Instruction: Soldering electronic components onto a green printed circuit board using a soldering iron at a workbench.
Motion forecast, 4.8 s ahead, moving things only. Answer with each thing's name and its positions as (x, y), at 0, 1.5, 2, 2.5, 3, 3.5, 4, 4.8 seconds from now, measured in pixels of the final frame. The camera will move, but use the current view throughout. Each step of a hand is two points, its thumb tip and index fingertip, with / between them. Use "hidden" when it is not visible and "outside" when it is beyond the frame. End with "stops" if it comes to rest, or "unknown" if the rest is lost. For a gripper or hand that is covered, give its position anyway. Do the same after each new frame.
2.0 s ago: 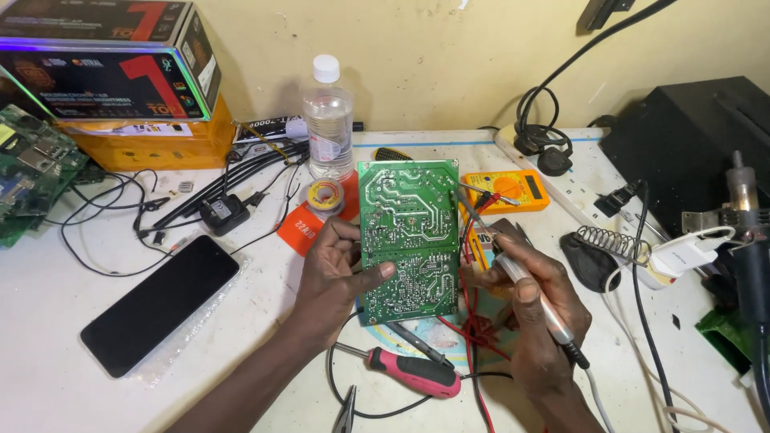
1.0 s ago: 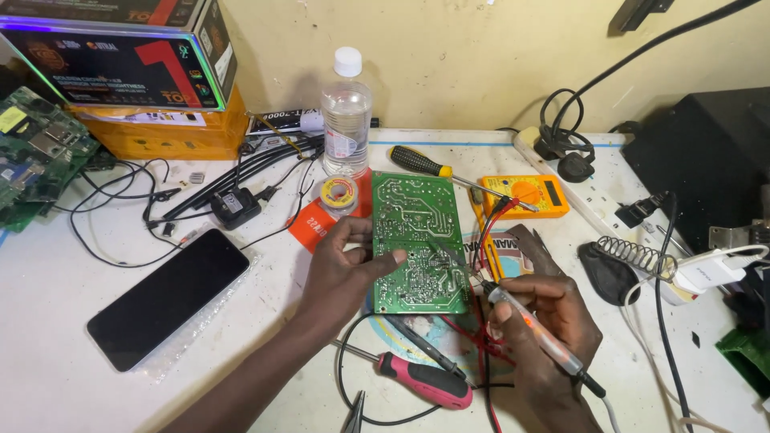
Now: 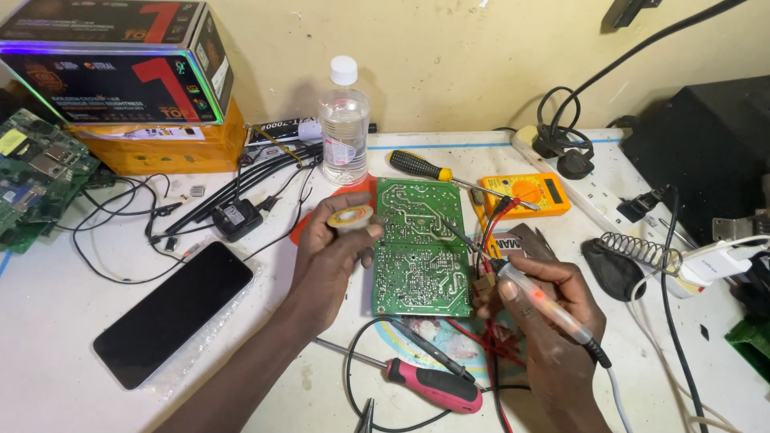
soldering iron with clear handle: (529, 291) (517, 305) (509, 303) (510, 303) (510, 297) (514, 293) (512, 293) (520, 294)
solder wire spool with yellow label: (350, 220) (375, 249) (376, 247) (377, 246) (378, 245) (377, 244) (379, 244) (383, 247)
left hand: (377, 232)/(365, 200) (398, 271)/(394, 235) (396, 268)/(396, 233) (397, 265)/(395, 234) (397, 268)/(398, 233) stops
right hand: (504, 288)/(512, 265) (494, 286)/(501, 288) (488, 281)/(497, 287) (488, 283)/(496, 286) (490, 278)/(496, 281) (488, 279)/(496, 280) (488, 278)/(496, 279) (498, 277)/(505, 282)

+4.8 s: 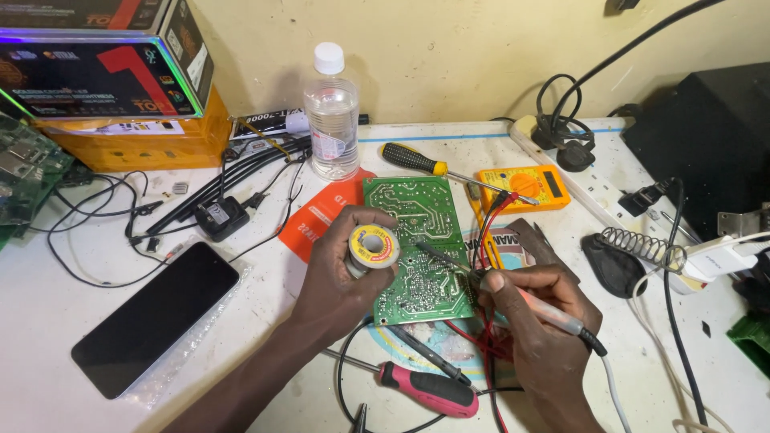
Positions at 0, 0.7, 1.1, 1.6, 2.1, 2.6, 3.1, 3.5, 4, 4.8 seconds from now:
right hand: (495, 278)/(502, 283) (490, 279)/(497, 283) (486, 280)/(495, 284) (484, 281)/(496, 284) (496, 279)/(505, 285) (490, 280)/(499, 284) (490, 283)/(501, 287) (482, 294)/(493, 291) (480, 295)/(493, 292) (484, 286)/(499, 290)

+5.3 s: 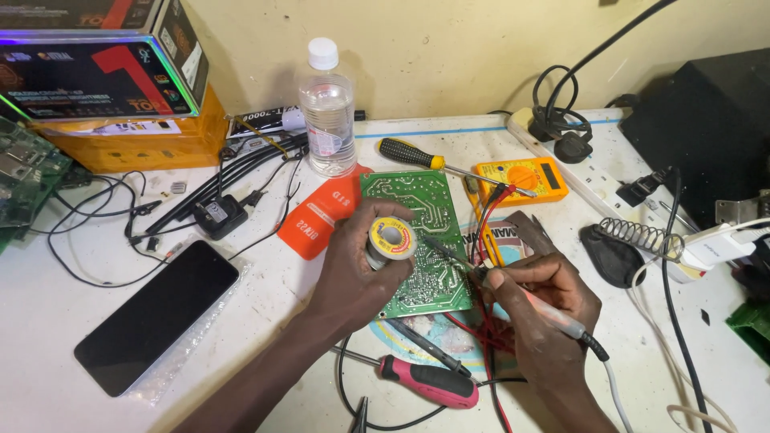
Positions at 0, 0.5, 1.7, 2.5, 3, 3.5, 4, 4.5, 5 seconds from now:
soldering iron with clear handle: (520, 295) (517, 293) (513, 297) (518, 297) (518, 300) (523, 298) (530, 292) (536, 291) (542, 292)
solder wire spool with yellow label: (391, 239) (393, 238) (391, 237) (327, 224) (319, 223) stops
left hand: (407, 263)/(413, 224) (406, 261)/(413, 223) (407, 258)/(410, 220) (353, 235)/(329, 192) (398, 279)/(391, 242) (407, 287)/(371, 227) (407, 280)/(374, 240) (406, 286)/(369, 237) (405, 286)/(366, 231)
right hand: (494, 274)/(509, 283) (491, 274)/(505, 282) (484, 280)/(500, 283) (489, 278)/(504, 284) (484, 289)/(500, 287) (492, 284)/(508, 284) (500, 284)/(518, 279) (509, 286)/(529, 282) (518, 288)/(536, 284)

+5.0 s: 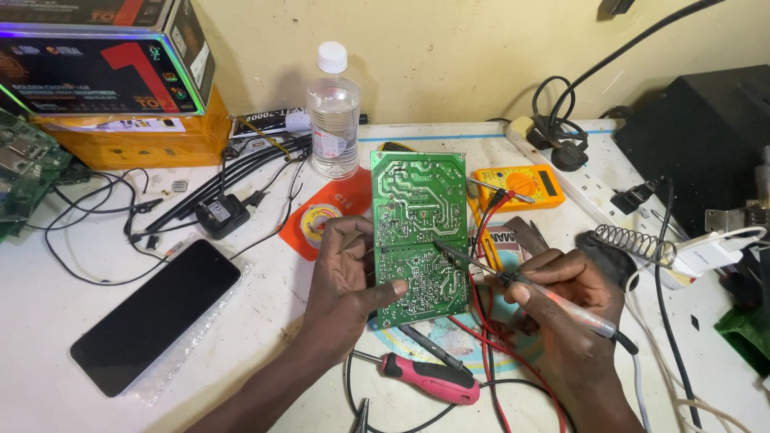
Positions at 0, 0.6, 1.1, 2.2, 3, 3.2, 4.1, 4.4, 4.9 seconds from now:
right hand: (518, 291)/(535, 287) (526, 291)/(542, 289) (521, 291)/(538, 291) (514, 288)/(535, 293) (503, 304)/(522, 288) (506, 307)/(523, 287) (517, 296)/(537, 276) stops

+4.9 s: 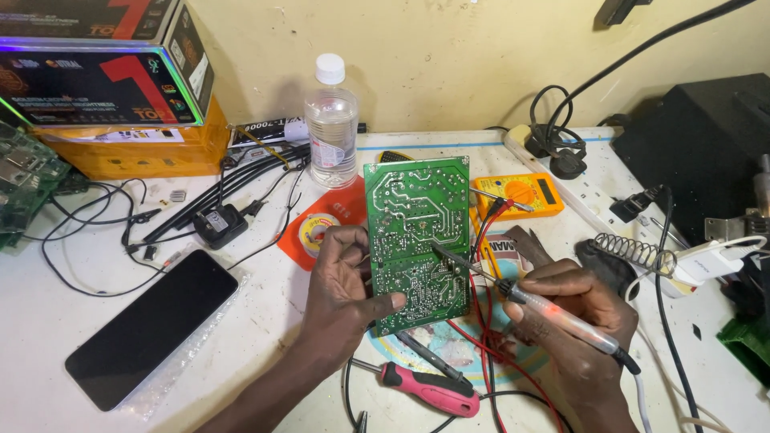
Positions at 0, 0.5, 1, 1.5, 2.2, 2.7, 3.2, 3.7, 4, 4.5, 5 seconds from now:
soldering iron with clear handle: (539, 307) (540, 313) (551, 312) (581, 309) (554, 305) (534, 303) (516, 312) (522, 309) (521, 309) (515, 310) (524, 310)
right hand: (511, 309)/(529, 289) (506, 315)/(526, 297) (521, 322)/(541, 303) (550, 285)/(561, 291) (537, 289)/(550, 280) (518, 284)/(526, 280) (496, 296)/(508, 294) (506, 294)/(516, 291) (505, 291)/(512, 293) (493, 298)/(505, 292) (505, 294)/(515, 292)

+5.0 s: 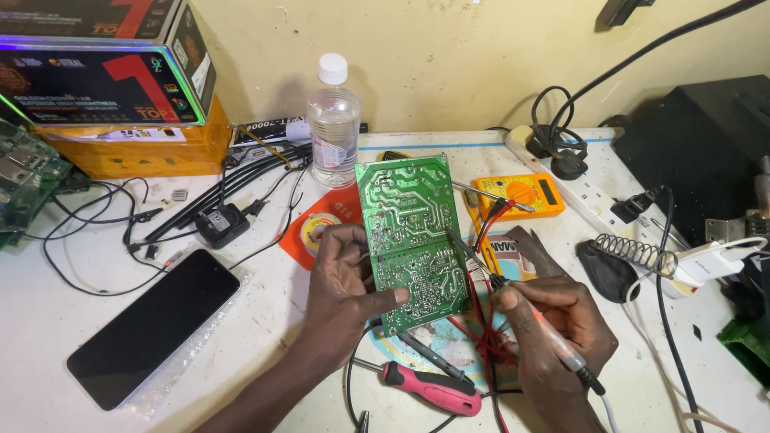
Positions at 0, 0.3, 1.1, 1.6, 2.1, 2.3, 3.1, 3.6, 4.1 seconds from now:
soldering iron with clear handle: (527, 310) (526, 310) (532, 312) (525, 312) (497, 321) (493, 320) (511, 313) (587, 292) (704, 270)
right hand: (508, 294)/(518, 292) (507, 294)/(515, 292) (516, 291)/(526, 292) (507, 290)/(517, 289) (471, 313)/(493, 301) (466, 318)/(483, 301) (483, 303)/(502, 293) (561, 277)/(583, 257) (654, 286)/(676, 240)

